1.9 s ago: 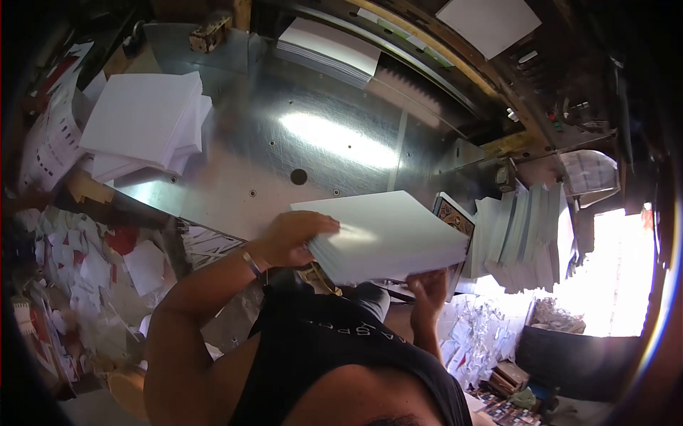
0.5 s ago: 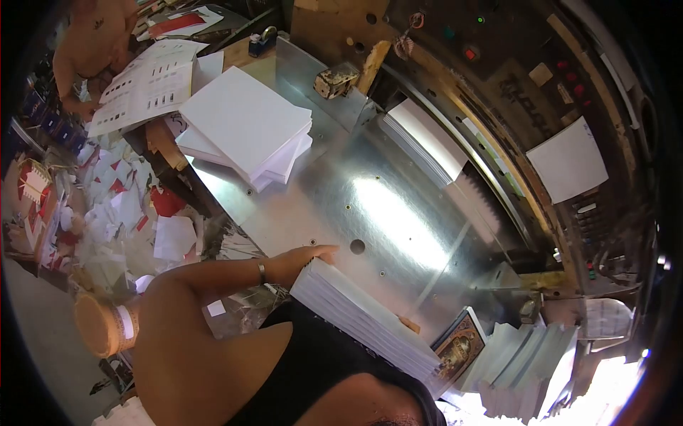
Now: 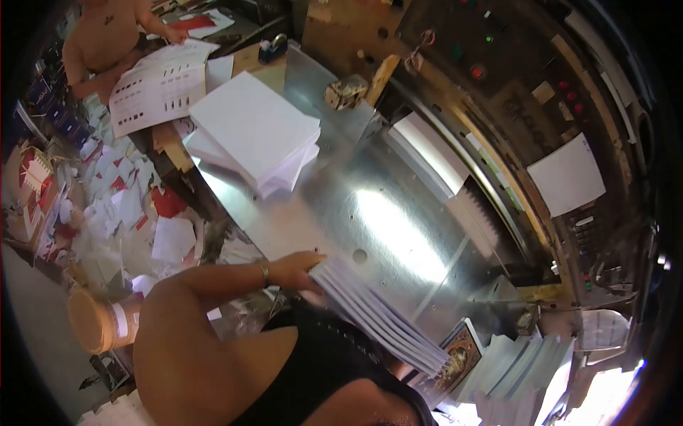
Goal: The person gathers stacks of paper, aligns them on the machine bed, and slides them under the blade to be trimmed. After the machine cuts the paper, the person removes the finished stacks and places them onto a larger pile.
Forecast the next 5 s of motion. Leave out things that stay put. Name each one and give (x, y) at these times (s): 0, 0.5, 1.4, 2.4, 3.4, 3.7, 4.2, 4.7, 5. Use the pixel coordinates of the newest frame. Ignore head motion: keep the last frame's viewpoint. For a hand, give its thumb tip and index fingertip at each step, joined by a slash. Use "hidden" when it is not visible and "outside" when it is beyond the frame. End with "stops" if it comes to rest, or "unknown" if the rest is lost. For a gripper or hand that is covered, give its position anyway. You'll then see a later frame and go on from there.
stack of white paper booklets: (378, 317) (362, 337) (358, 331) (358, 322) (354, 318) (360, 318) (370, 322) (361, 329) (346, 334)
left hand: (324, 288)/(331, 275) (320, 290)/(326, 278) (312, 282)/(322, 274) (329, 277)/(333, 271) (325, 279)/(330, 270) (328, 278)/(331, 275) (325, 276)/(329, 271) (319, 253)/(316, 261) (303, 257)/(294, 263)
right hand: (379, 341)/(389, 334) (384, 347)/(391, 341) (391, 344)/(391, 338) (408, 351)/(418, 336) (402, 357)/(410, 333) (398, 358)/(409, 334) (423, 360)/(423, 346) (417, 345)/(411, 344) (412, 348)/(397, 348)

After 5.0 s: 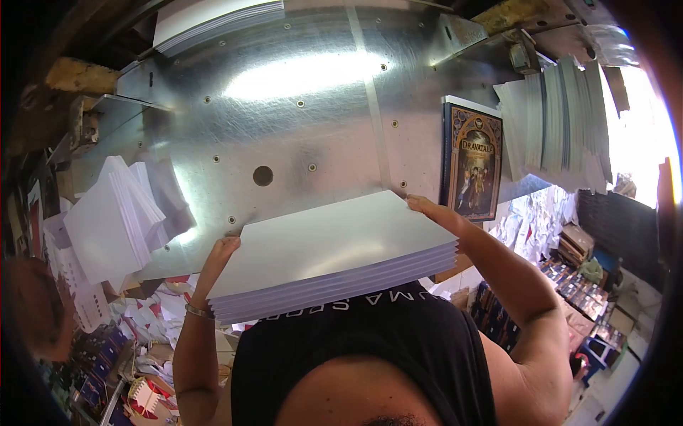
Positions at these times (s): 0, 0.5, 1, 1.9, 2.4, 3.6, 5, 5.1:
stack of white paper booklets: (333, 253) (335, 254) (337, 208) (349, 198) (352, 195) (365, 81) outside outside
left hand: (234, 238)/(240, 241) (240, 246)/(255, 249) (234, 198)/(227, 189) (259, 194)/(233, 177) (262, 200)/(243, 184) (290, 76)/(266, 71) outside (310, 0)/outside
right hand: (408, 205)/(397, 209) (408, 209)/(405, 193) (426, 178)/(432, 138) (416, 187)/(442, 157) (408, 254)/(403, 241) (410, 115)/(412, 108) outside outside

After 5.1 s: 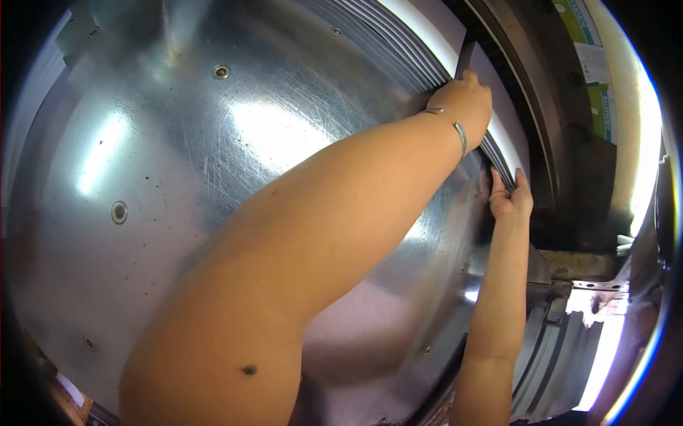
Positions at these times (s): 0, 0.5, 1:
stack of white paper booklets: (499, 117) (502, 135) (507, 142)
left hand: (465, 116)/(470, 102) (470, 127)/(484, 86) (470, 124)/(486, 86)

